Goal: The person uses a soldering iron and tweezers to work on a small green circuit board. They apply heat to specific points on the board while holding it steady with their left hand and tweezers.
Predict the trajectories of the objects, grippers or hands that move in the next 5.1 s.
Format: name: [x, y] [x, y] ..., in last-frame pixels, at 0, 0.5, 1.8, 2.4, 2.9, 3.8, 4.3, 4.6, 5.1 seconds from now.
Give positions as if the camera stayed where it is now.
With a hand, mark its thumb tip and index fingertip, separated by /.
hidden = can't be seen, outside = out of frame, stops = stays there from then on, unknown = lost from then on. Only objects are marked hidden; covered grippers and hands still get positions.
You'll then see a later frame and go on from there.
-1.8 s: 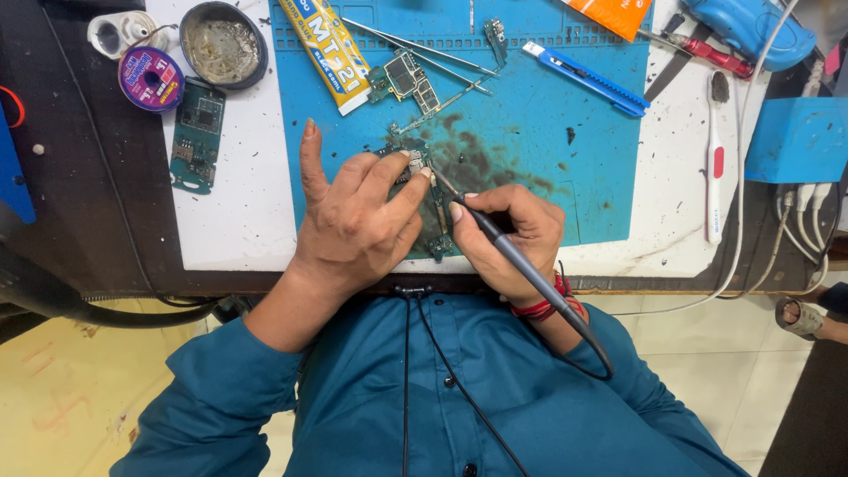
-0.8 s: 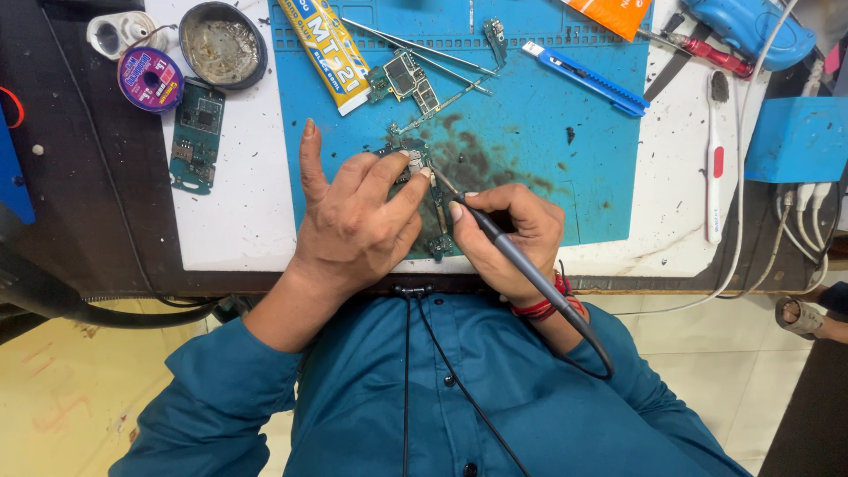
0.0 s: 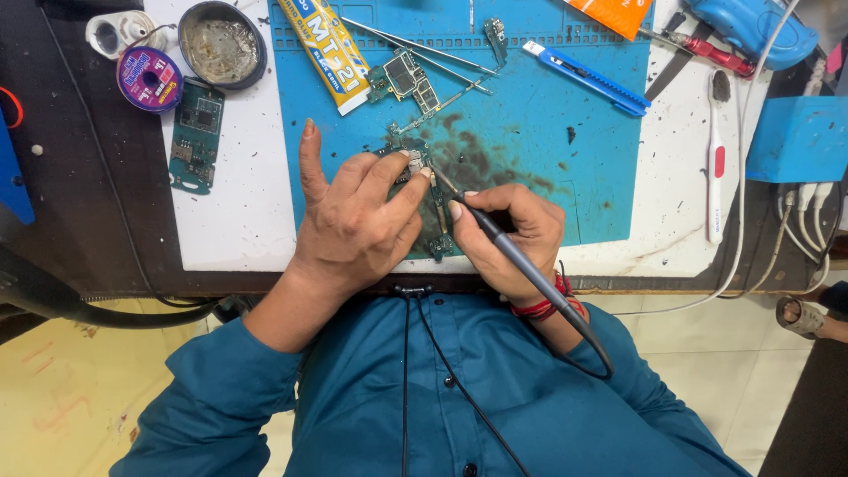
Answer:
grey soldering iron: [509, 248] [508, 246] [531, 245] [549, 241] [550, 239] [532, 243] [532, 240] [537, 244] [539, 244]
green L-shaped circuit board: [419, 162] [418, 160] [413, 172] [413, 184] [435, 194] [428, 192] [435, 182] [443, 203] [432, 152]
L-shaped circuit board with silver shield frames: [405, 78] [405, 78] [405, 78] [405, 78] [405, 78] [405, 78] [405, 78] [405, 78] [409, 27]
yellow glue tube: [325, 45] [325, 45] [325, 45] [325, 45] [325, 45] [325, 45] [325, 45] [325, 45] [306, 26]
left hand: [417, 203]/[422, 174] [416, 202]/[423, 172] [412, 198]/[405, 151] [443, 233]/[410, 177] [451, 219]/[449, 160] [410, 236]/[394, 189] [431, 207]/[435, 158] [441, 229]/[433, 183] [424, 181]/[416, 130]
right hand: [458, 205]/[472, 202] [458, 204]/[471, 199] [486, 198]/[503, 188] [513, 198]/[530, 184] [515, 194]/[532, 180] [486, 206]/[502, 190] [491, 206]/[505, 191] [496, 205]/[512, 191] [500, 205]/[518, 189]

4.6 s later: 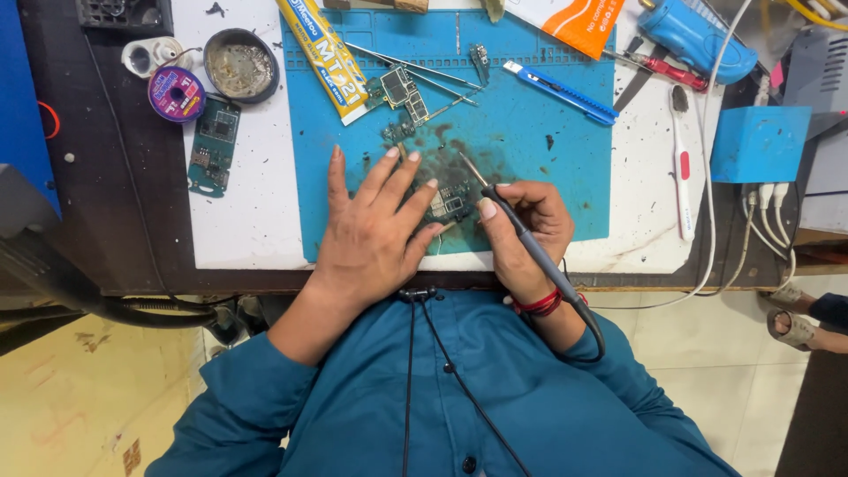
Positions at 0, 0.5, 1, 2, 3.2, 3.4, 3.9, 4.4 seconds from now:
grey soldering iron: [527, 238] [529, 238] [519, 241] [487, 253] stops
green L-shaped circuit board: [441, 203] [430, 157] [423, 183] stops
L-shaped circuit board with silver shield frames: [400, 90] [409, 52] [407, 63] stops
left hand: [440, 226]/[432, 185] [424, 184]/[417, 139] [419, 211]/[405, 165] [418, 226]/[399, 200] stops
right hand: [489, 205]/[503, 192] [493, 204]/[507, 189] [482, 208]/[493, 198] [442, 221]/[456, 217] [438, 220]/[450, 216] stops

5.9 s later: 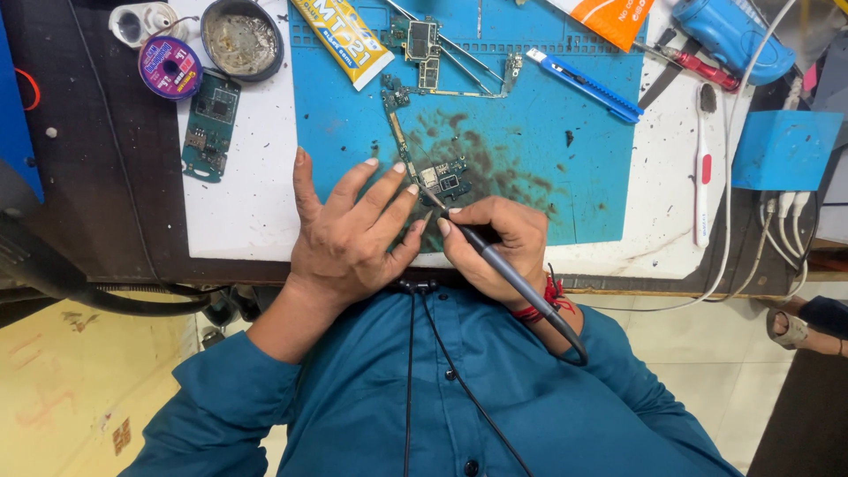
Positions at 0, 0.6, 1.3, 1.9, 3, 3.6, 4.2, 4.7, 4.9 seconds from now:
grey soldering iron: [492, 256] [490, 255] [489, 254] [491, 253] [490, 253] [492, 251] [511, 256] [590, 245] [557, 262]
right hand: [448, 223]/[457, 217] [447, 221]/[457, 215] [448, 221]/[456, 215] [448, 220]/[457, 213] [447, 218]/[457, 212] [447, 218]/[457, 210] [464, 217]/[479, 207] [537, 193]/[547, 191] [505, 215]/[514, 201]

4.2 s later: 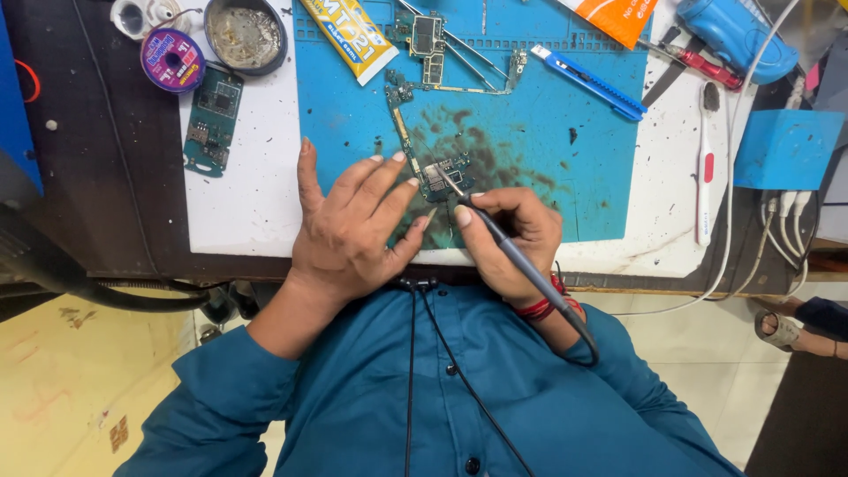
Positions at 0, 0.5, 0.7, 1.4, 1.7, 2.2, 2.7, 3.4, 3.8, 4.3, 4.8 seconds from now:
grey soldering iron: [511, 250] [590, 239] [558, 256] [522, 239] stops
right hand: [464, 211]/[479, 201] [537, 188]/[547, 186] [506, 210]/[515, 195] [461, 204]/[474, 202] stops

